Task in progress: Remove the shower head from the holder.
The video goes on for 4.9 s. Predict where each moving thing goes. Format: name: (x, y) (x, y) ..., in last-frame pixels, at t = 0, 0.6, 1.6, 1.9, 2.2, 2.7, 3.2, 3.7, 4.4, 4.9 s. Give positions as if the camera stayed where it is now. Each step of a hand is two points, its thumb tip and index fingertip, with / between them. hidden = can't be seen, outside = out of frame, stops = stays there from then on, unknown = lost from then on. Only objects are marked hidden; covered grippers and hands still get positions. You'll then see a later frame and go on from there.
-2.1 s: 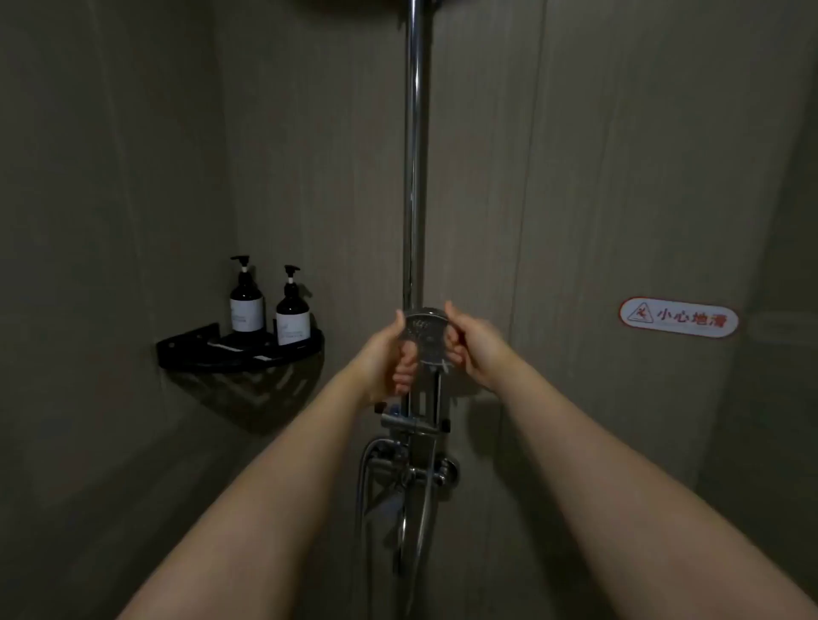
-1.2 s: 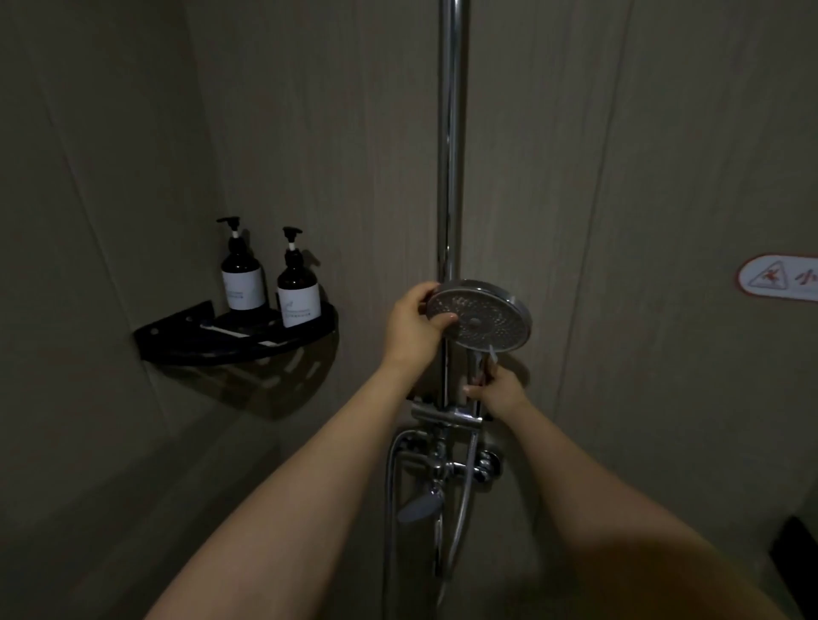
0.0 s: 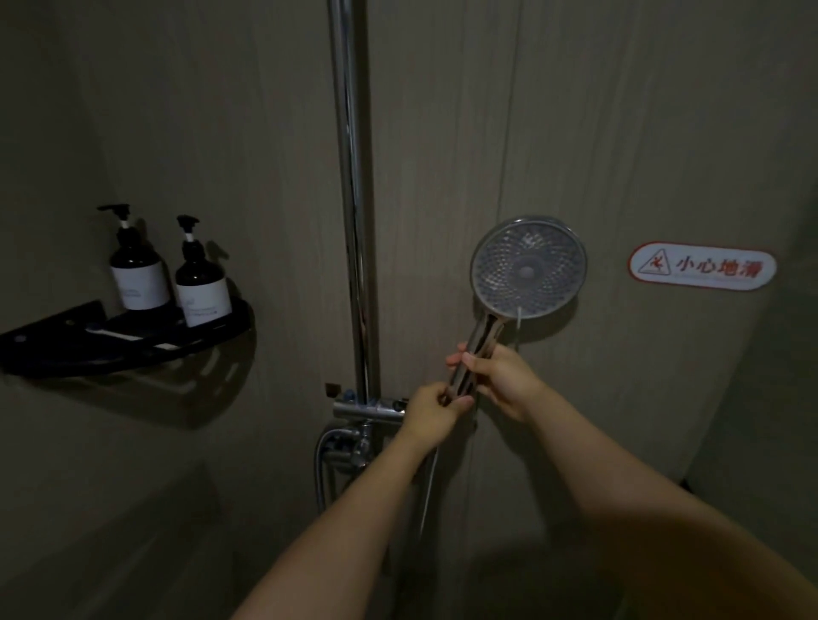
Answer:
round chrome shower head: (525, 274) (506, 263) (462, 234) (472, 236) (477, 241) (461, 240) (452, 239) (450, 242) (465, 241) (468, 242)
flexible metal shower hose: (424, 511) (411, 527) (390, 552) (390, 557) (393, 566) (389, 568) (384, 570) (392, 570) (369, 593) (377, 592)
left hand: (468, 398)/(465, 402) (449, 420)/(442, 412) (397, 406)/(416, 417) (410, 420)/(417, 414) (414, 424)/(416, 416) (399, 424)/(409, 431) (390, 418)/(410, 433) (398, 428)/(404, 433) (377, 407)/(395, 431) (371, 402)/(402, 435)
right hand: (462, 359)/(458, 351) (439, 303)/(447, 311) (396, 289)/(411, 312) (406, 291)/(420, 313) (406, 292)/(422, 317) (393, 293)/(408, 314) (383, 294)/(398, 320) (382, 296)/(395, 319) (389, 291)/(408, 320) (392, 290)/(410, 323)

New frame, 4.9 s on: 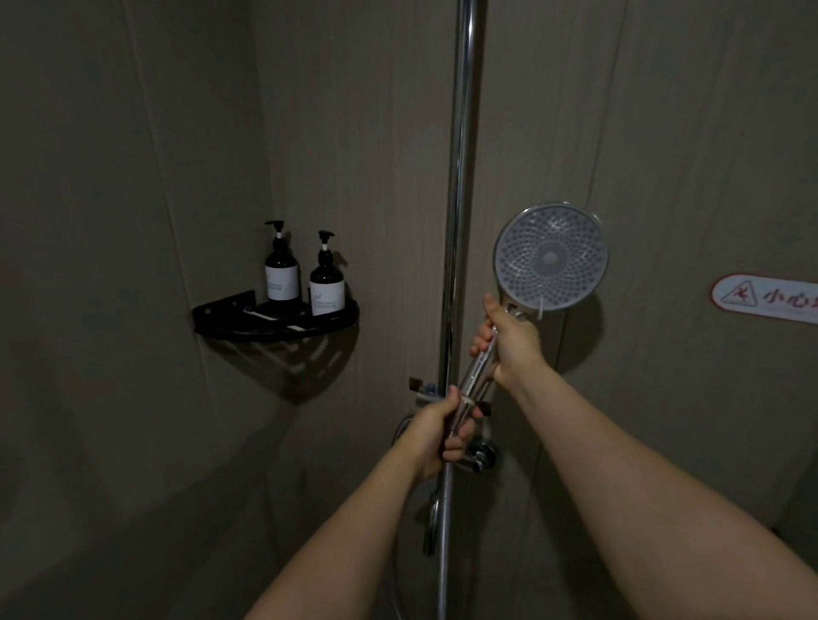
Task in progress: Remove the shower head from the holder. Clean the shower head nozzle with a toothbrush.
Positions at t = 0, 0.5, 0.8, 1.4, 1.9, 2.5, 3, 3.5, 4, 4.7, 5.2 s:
round chrome shower head: (550, 261) (552, 259) (553, 257) (555, 256) (562, 260) (566, 245) (504, 242) (508, 243) (482, 259) (440, 241) (482, 270)
flexible metal shower hose: (444, 550) (450, 547) (448, 549) (454, 544) (457, 543) (452, 540) (449, 521) (455, 511) (468, 503) (485, 489) (498, 494)
left hand: (455, 386)/(479, 414) (466, 393)/(482, 410) (459, 386)/(484, 411) (460, 386)/(484, 408) (479, 400)/(482, 407) (463, 391)/(465, 406) (496, 381)/(494, 371) (495, 379)/(497, 378) (489, 385)/(495, 374) (461, 359)/(478, 333) (457, 353)/(458, 338)
right hand: (481, 296)/(494, 323) (485, 295)/(496, 322) (485, 292)/(496, 321) (486, 292)/(497, 320) (494, 292)/(505, 320) (500, 280)/(510, 308) (464, 284)/(466, 313) (462, 287)/(462, 315) (450, 322)/(448, 339) (473, 380)/(468, 376) (488, 391)/(494, 388)

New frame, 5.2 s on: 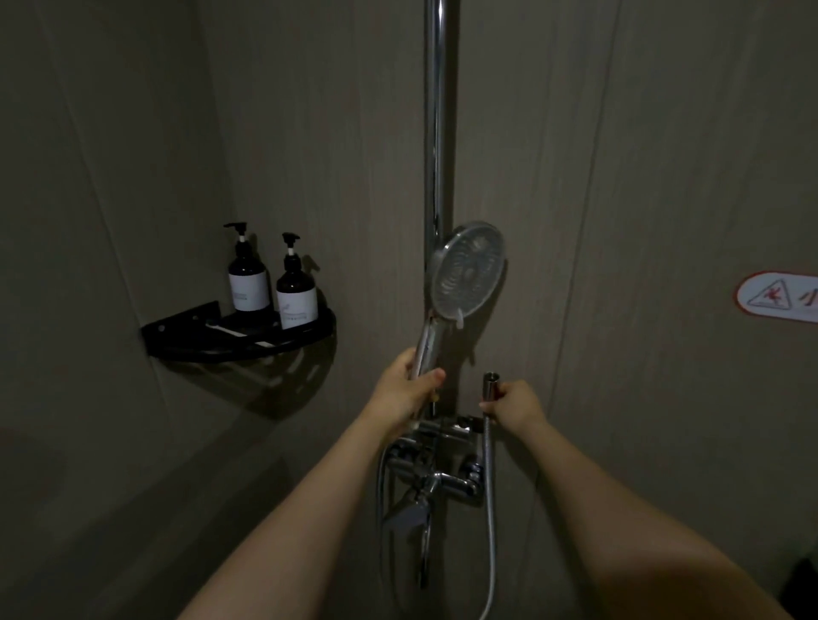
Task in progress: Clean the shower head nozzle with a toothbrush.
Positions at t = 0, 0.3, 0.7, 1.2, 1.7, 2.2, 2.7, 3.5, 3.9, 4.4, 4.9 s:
round chrome shower head: (467, 275) (439, 266) (431, 278) (425, 278) (428, 286) (430, 288) (430, 293) (411, 293) (268, 259) (54, 278) (137, 280)
flexible metal shower hose: (492, 537) (476, 514) (469, 504) (466, 516) (459, 518) (465, 529) (461, 533) (431, 545) stops
left hand: (441, 371)/(442, 353) (428, 353)/(442, 358) (422, 365)/(435, 365) (421, 362)/(434, 360) (423, 370)/(436, 368) (426, 370)/(440, 368) (424, 377)/(438, 374) (411, 378)/(422, 373) (336, 338)/(334, 333) (140, 343)/(148, 347) (154, 355)/(155, 357)
right hand: (480, 408)/(485, 407) (471, 408)/(474, 411) (467, 408)/(466, 401) (457, 415)/(465, 407) (463, 417)/(461, 416) (462, 421)/(462, 422) (461, 426)/(468, 422) (497, 381)/(495, 399) (359, 368)/(371, 388) (237, 318)/(252, 327) (247, 333)/(260, 324)

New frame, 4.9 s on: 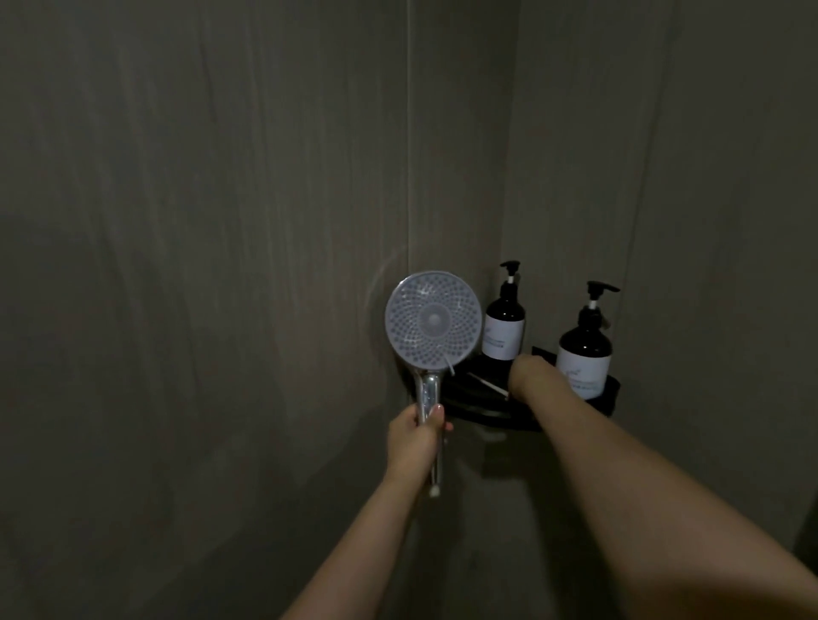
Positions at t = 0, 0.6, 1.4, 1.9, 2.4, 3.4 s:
round chrome shower head: (433, 323) (429, 320) (588, 565) (615, 617) outside outside
white toothbrush: (498, 390) (517, 331) (648, 529) (645, 574) (599, 603) outside
left hand: (437, 408)/(445, 415) (441, 404)/(450, 412) outside outside outside outside
right hand: (513, 393)/(520, 380) (537, 345)/(528, 353) (677, 556)/outside (685, 599)/outside (642, 619)/outside outside

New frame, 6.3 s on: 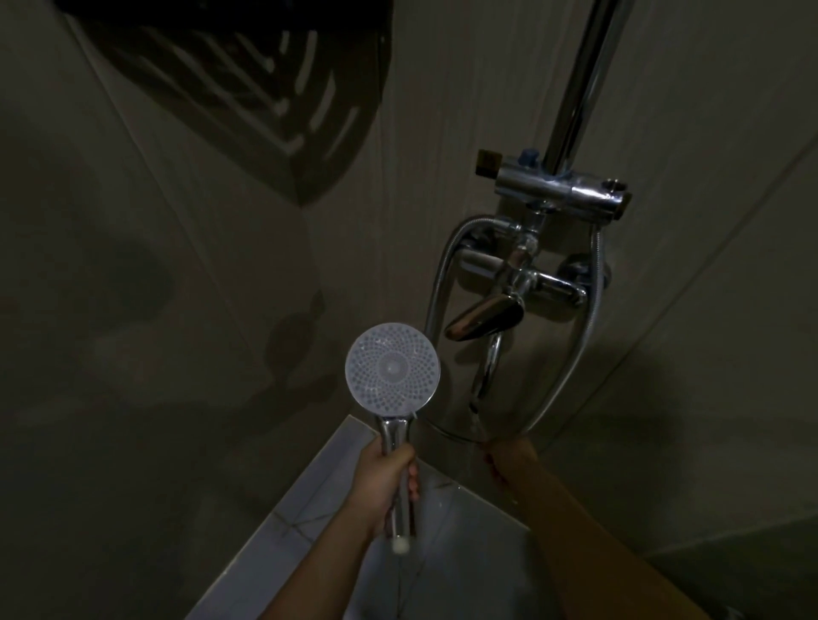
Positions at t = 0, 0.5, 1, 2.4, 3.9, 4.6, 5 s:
round chrome shower head: (392, 371) (389, 360) (380, 359) (290, 291) (312, 240) (301, 226) (281, 228)
white toothbrush: (487, 438) (491, 436) (493, 436) (390, 247) (363, 190) (345, 199) (311, 236)
left hand: (410, 453)/(409, 456) (410, 441)/(409, 443) (402, 442)/(401, 442) (329, 386)/(316, 391) (343, 369)/(321, 371) (336, 355)/(317, 350) (328, 357)/(309, 355)
right hand: (489, 444)/(491, 453) (492, 448)/(494, 452) (491, 450)/(495, 449) (402, 271)/(394, 247) (378, 206)/(366, 192) (364, 224)/(351, 206) (340, 256)/(324, 230)

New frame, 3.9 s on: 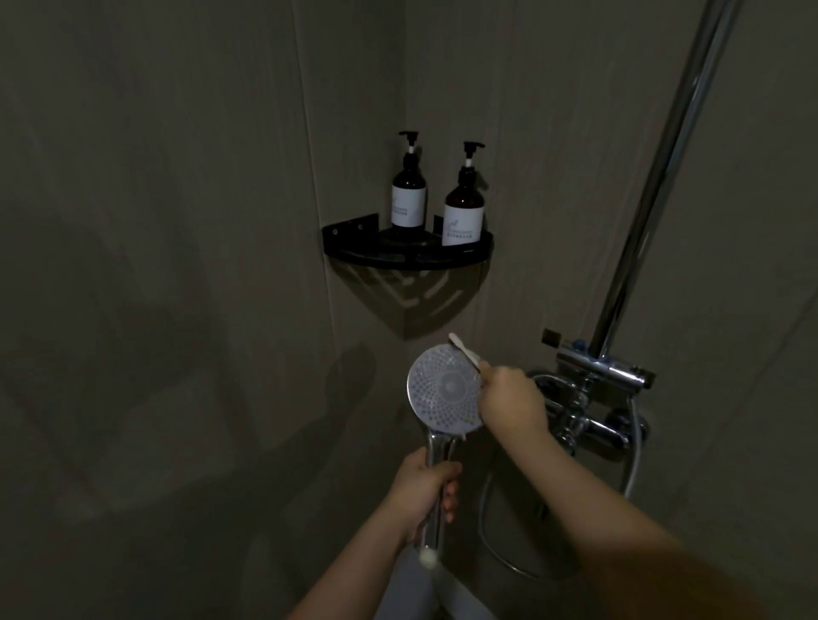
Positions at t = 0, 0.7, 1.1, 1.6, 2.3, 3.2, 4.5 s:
round chrome shower head: (447, 390) (444, 382) (432, 382) (441, 376) (430, 378) (453, 384) (445, 377)
white toothbrush: (477, 363) (467, 368) (446, 387) (459, 375) (484, 380) (458, 383) (464, 395)
left hand: (457, 472)/(448, 471) (455, 462)/(448, 457) (449, 463)/(443, 460) (460, 461)/(453, 456) (441, 462)/(432, 456) (458, 468)/(453, 463) (451, 458)/(440, 453)
right hand: (486, 375)/(476, 362) (478, 385)/(468, 370) (463, 402)/(452, 383) (479, 391)/(468, 371) (502, 401)/(483, 371) (480, 398)/(459, 366) (496, 409)/(460, 375)

